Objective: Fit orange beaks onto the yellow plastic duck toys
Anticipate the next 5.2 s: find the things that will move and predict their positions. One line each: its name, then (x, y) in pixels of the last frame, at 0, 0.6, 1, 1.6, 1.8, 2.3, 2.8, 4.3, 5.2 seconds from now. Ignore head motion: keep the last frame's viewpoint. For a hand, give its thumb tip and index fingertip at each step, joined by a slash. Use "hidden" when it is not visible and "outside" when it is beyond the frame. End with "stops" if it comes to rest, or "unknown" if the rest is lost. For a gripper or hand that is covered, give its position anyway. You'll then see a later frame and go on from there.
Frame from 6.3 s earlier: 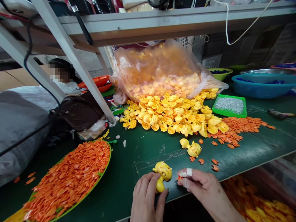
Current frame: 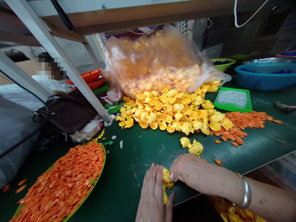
yellow plastic duck shell: (166, 183) (131, 189) stops
yellow plastic duck shell: (193, 146) (173, 158) (168, 179) (171, 181) (170, 182) (169, 185) (170, 186) (166, 179) (167, 182)
small orange duck beak: (166, 178) (133, 180) stops
small orange duck beak: hidden hidden (193, 167) (183, 179) (176, 182) hidden hidden (168, 173) (168, 176)
left hand: (167, 194)/(161, 169) (162, 177)/(162, 158) (169, 189)/(165, 170) (172, 197)/(168, 177) (172, 197)/(168, 177) (174, 202)/(170, 180) (175, 202)/(169, 180) (167, 193)/(160, 173) (174, 192)/(163, 166)
right hand: (174, 176)/(181, 181) (184, 163)/(175, 154) (196, 166)/(191, 167) (184, 176)/(180, 175) (182, 180)/(177, 185) (179, 185)/(172, 191) (183, 179)/(177, 185) (199, 139)/(197, 139) (181, 168)/(180, 169)

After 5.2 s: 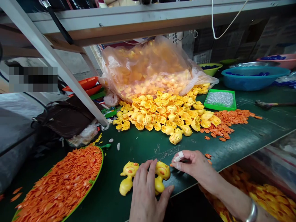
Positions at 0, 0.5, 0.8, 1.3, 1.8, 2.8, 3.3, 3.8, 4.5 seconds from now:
yellow plastic duck shell: (161, 176) (163, 176) (164, 177) (164, 177) (163, 175) (138, 172) stops
yellow plastic duck shell: (174, 135) (174, 135) (174, 135) (174, 135) (174, 135) (168, 169) (167, 169) (167, 167) (167, 172)
small orange duck beak: (161, 171) (164, 173) hidden hidden hidden (140, 166) stops
small orange plastic piece: (172, 165) (169, 167) (167, 169) hidden hidden (146, 161) stops
small orange duck beak: hidden hidden hidden hidden hidden hidden (195, 156) (194, 155) (181, 167)
left hand: (167, 186)/(157, 163) (168, 184)/(161, 162) (169, 185)/(162, 164) (169, 185)/(163, 164) (165, 181)/(159, 162) (162, 186)/(157, 166) (160, 183)/(163, 165) (156, 176)/(168, 159) (170, 184)/(165, 168)
right hand: (173, 163)/(173, 164) (172, 166)/(170, 169) (172, 165)/(171, 170) (178, 170)/(174, 172) (167, 168)/(174, 170) (175, 157)/(168, 161) (177, 179)/(166, 166) (196, 154)/(193, 156) (184, 164)/(181, 167)

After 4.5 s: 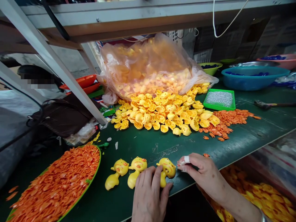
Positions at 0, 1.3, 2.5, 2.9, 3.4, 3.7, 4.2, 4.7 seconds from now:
small orange duck beak: (179, 166) hidden hidden (164, 166) (162, 165) (162, 165) (163, 167) (164, 168)
small orange plastic piece: hidden hidden hidden hidden hidden (205, 130) (196, 137) (171, 163)
left hand: (167, 184)/(163, 167) (171, 191)/(166, 172) (168, 188)/(164, 177) (167, 185)/(160, 173) (165, 184)/(158, 172) (164, 183)/(157, 171) (168, 180)/(158, 159) (169, 179)/(162, 160)
right hand: (182, 164)/(179, 166) (177, 174)/(172, 180) (172, 171)/(176, 175) (211, 138)/(207, 137) (214, 134)/(213, 133) (207, 130)/(207, 132) (199, 137)/(197, 138) (175, 160)/(172, 163)

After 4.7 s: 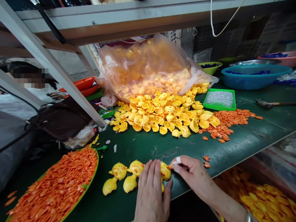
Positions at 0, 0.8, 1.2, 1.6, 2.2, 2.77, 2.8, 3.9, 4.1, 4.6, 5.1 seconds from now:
yellow plastic duck shell: (134, 175) (134, 175) (134, 175) (134, 175) (126, 173) (128, 171) stops
yellow plastic duck shell: (164, 175) (164, 175) (165, 175) (165, 174) (151, 173) (145, 168) (144, 175) stops
yellow plastic duck shell: (182, 132) (182, 132) (182, 132) (182, 132) (172, 159) (171, 167) (171, 167) (171, 168) (170, 169) (169, 170) (167, 169)
small orange duck beak: (163, 172) (164, 173) (164, 173) hidden hidden hidden hidden (146, 170) stops
small orange plastic piece: (170, 166) (169, 169) (165, 168) (161, 168) (156, 167) (154, 166) stops
small orange duck beak: hidden hidden hidden hidden (206, 160) (206, 157) (207, 158) (177, 166) (174, 167) hidden hidden
left hand: (168, 183)/(161, 164) (167, 180)/(162, 164) (167, 182)/(162, 164) (165, 180)/(160, 163) (152, 179)/(147, 165) (162, 184)/(163, 172) (165, 185)/(166, 172) (171, 186)/(172, 173) (172, 187)/(173, 175) (172, 186)/(173, 176) (172, 186)/(170, 174)
right hand: (174, 164)/(171, 167) (179, 172)/(175, 174) (173, 170)/(177, 177) (169, 167)/(176, 165) (177, 166)/(168, 164) (214, 157)/(208, 157) (213, 157)/(208, 157) (181, 167)/(176, 169) (178, 166)/(175, 169) (177, 165)/(177, 173) (183, 174)/(183, 184)

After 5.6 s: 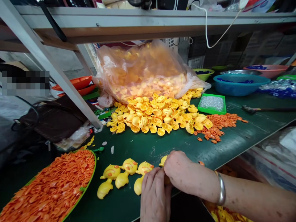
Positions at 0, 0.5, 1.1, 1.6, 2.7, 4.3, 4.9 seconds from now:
yellow plastic duck shell: (165, 166) (169, 167) (171, 168) (172, 164) (173, 166) (167, 172) (169, 168)
small orange plastic piece: hidden (194, 132) (188, 149) (179, 172) (179, 161) (176, 163) hidden
left hand: (166, 182)/(164, 171) (168, 182)/(166, 172) (166, 183)/(168, 172) (172, 180)/(179, 171) (172, 181)/(173, 163) (165, 200)/(168, 187) (171, 176)/(166, 161)
right hand: (172, 175)/(173, 178) (196, 133)/(197, 133) (190, 150)/(185, 146) (180, 171)/(175, 168) (180, 159)/(179, 161) (178, 162)/(179, 167) (181, 164)/(180, 171)

